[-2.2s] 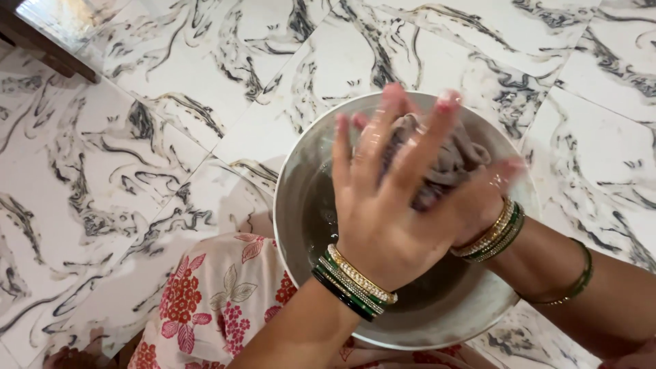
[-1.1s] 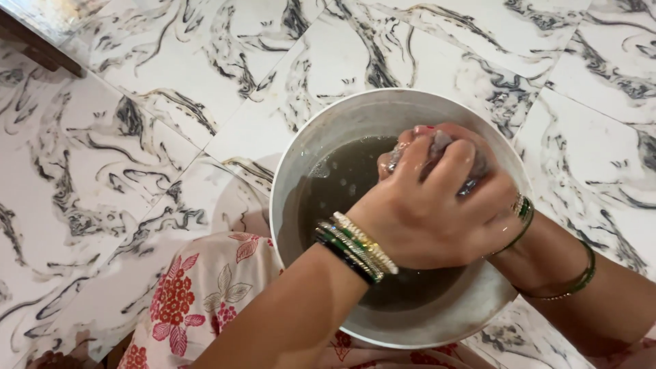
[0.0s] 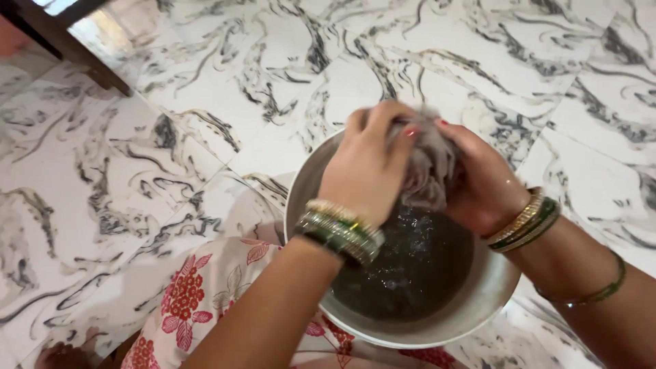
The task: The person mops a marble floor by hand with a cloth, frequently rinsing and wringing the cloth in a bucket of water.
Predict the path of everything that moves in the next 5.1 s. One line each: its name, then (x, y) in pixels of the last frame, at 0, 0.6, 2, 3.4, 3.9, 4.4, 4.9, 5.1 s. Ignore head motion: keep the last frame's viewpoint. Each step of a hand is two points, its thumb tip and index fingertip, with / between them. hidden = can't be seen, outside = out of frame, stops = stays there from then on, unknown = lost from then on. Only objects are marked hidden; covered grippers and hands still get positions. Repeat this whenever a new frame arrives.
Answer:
grey-mauve mopping cloth: (426, 166) (78, 55) hidden outside outside outside outside outside
left hand: (404, 135)/(399, 120) (61, 171)/outside unknown
right hand: (437, 133)/(407, 138) (107, 68)/outside unknown

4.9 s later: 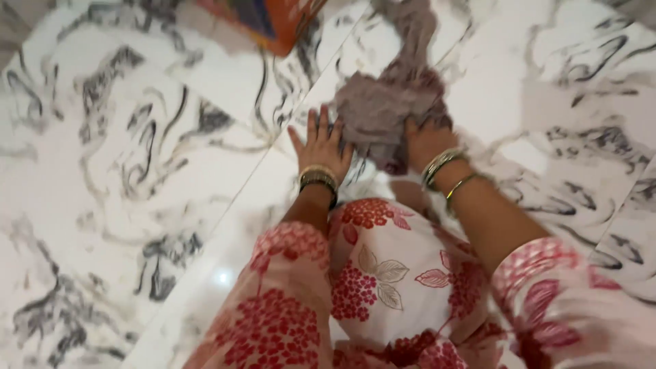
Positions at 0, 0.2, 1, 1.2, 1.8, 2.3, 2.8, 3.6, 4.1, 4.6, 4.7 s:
grey-mauve mopping cloth: (392, 105) (386, 110) (461, 88) (460, 75) (457, 11) (481, 135) (467, 9) (526, 53) outside (331, 102) (334, 97)
left hand: (347, 149)/(335, 124) (347, 146)/(334, 122) (418, 83)/(421, 82) (422, 57)/(423, 38) (402, 49)/(382, 25) (400, 46)/(382, 24) (381, 37)/(372, 21) (381, 45)/(370, 31) (348, 20)/(336, 14) (320, 1)/outside (331, 13)/(322, 3)
right hand: (409, 152)/(411, 119) (420, 154)/(415, 137) (538, 139)/(529, 106) (490, 109)/(496, 67) (414, 44)/(420, 10) (445, 171)/(445, 138) (418, 37)/(429, 11) (472, 77)/(489, 45) outside (334, 81)/(330, 51) (333, 90)/(328, 61)

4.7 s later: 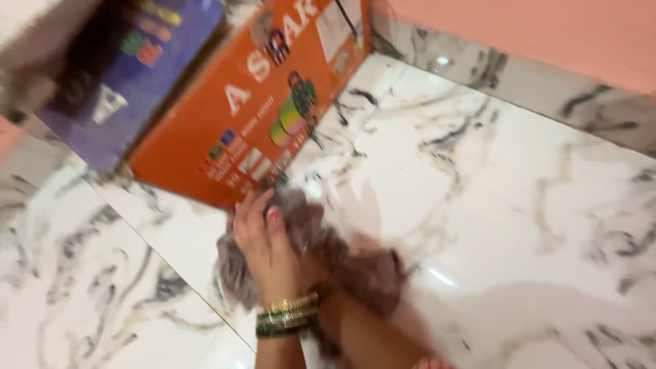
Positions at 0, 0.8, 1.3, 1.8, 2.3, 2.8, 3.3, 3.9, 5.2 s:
grey-mauve mopping cloth: (313, 256) (431, 225) (437, 226) (560, 230) (374, 251) (564, 220) (386, 261) (377, 187) (398, 228)
left hand: (277, 213)/(272, 195) (320, 214)/(309, 199) (324, 222)/(312, 207) (329, 218)/(317, 200) (328, 223)/(316, 209) (336, 218)/(321, 198) (356, 244)/(330, 208) (338, 231)/(310, 204) (349, 236)/(331, 224)
right hand: (310, 249)/(307, 215) (384, 245)/(397, 210) (415, 254)/(426, 222) (506, 235)/(546, 211) (348, 303)/(348, 259) (492, 208)/(543, 188) (362, 327)/(361, 282) (382, 216)/(383, 187) (404, 260)/(414, 225)

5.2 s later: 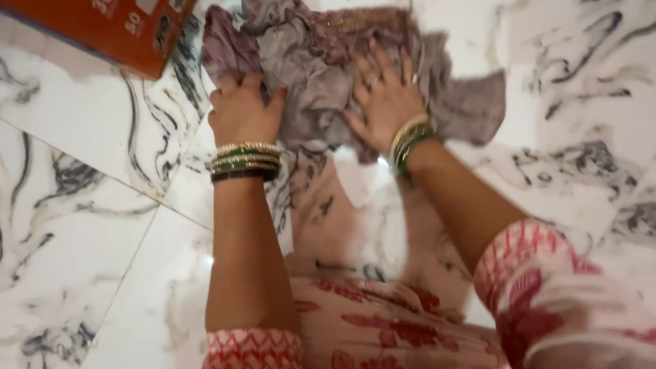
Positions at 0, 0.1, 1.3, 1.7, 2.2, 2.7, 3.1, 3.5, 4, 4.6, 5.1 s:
grey-mauve mopping cloth: (338, 80) (341, 99) (379, 151) (404, 64) (397, 107) (391, 95) (312, 11) (341, 158) (378, 57) (325, 153) (377, 101)
left hand: (282, 91)/(261, 81) (283, 94)/(262, 82) (325, 93)/(307, 114) (340, 101)/(343, 105) (341, 97)/(327, 110) (331, 98)/(317, 113) (273, 66)/(249, 81) (317, 107)/(295, 72) (325, 78)/(296, 23) (242, 120)/(243, 128) (311, 108)/(314, 84)
right hand: (346, 116)/(355, 78) (343, 146)/(354, 104) (363, 214)/(378, 171) (423, 101)/(424, 61) (396, 171)/(406, 136) (388, 139)/(396, 102) (297, 63)/(304, 41) (343, 219)/(343, 180) (382, 37)/outside (298, 178)/(285, 139) (373, 98)/(357, 41)

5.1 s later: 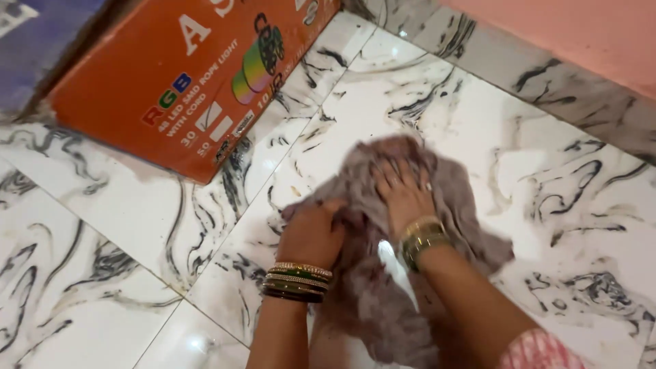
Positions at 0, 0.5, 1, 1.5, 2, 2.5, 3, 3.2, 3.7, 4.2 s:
grey-mauve mopping cloth: (395, 220) (394, 227) (417, 241) (476, 237) (399, 292) (500, 182) (488, 281) (507, 285) (490, 174) (354, 235)
left hand: (338, 225)/(341, 204) (349, 231)/(347, 203) (357, 249)/(360, 233) (437, 265)/(454, 247) (345, 230)/(347, 222) (442, 263)/(459, 230) (405, 254)/(421, 241) (417, 270)/(432, 259) (386, 236)/(406, 221) (309, 213)/(289, 183)
right hand: (390, 213)/(378, 168) (395, 231)/(407, 194) (448, 248)/(441, 214) (535, 241)/(530, 212) (411, 330)/(408, 295) (555, 196)/(557, 168) (519, 357)/(526, 322) (573, 340)/(578, 310) (517, 166)/(518, 137) (355, 283)/(357, 256)

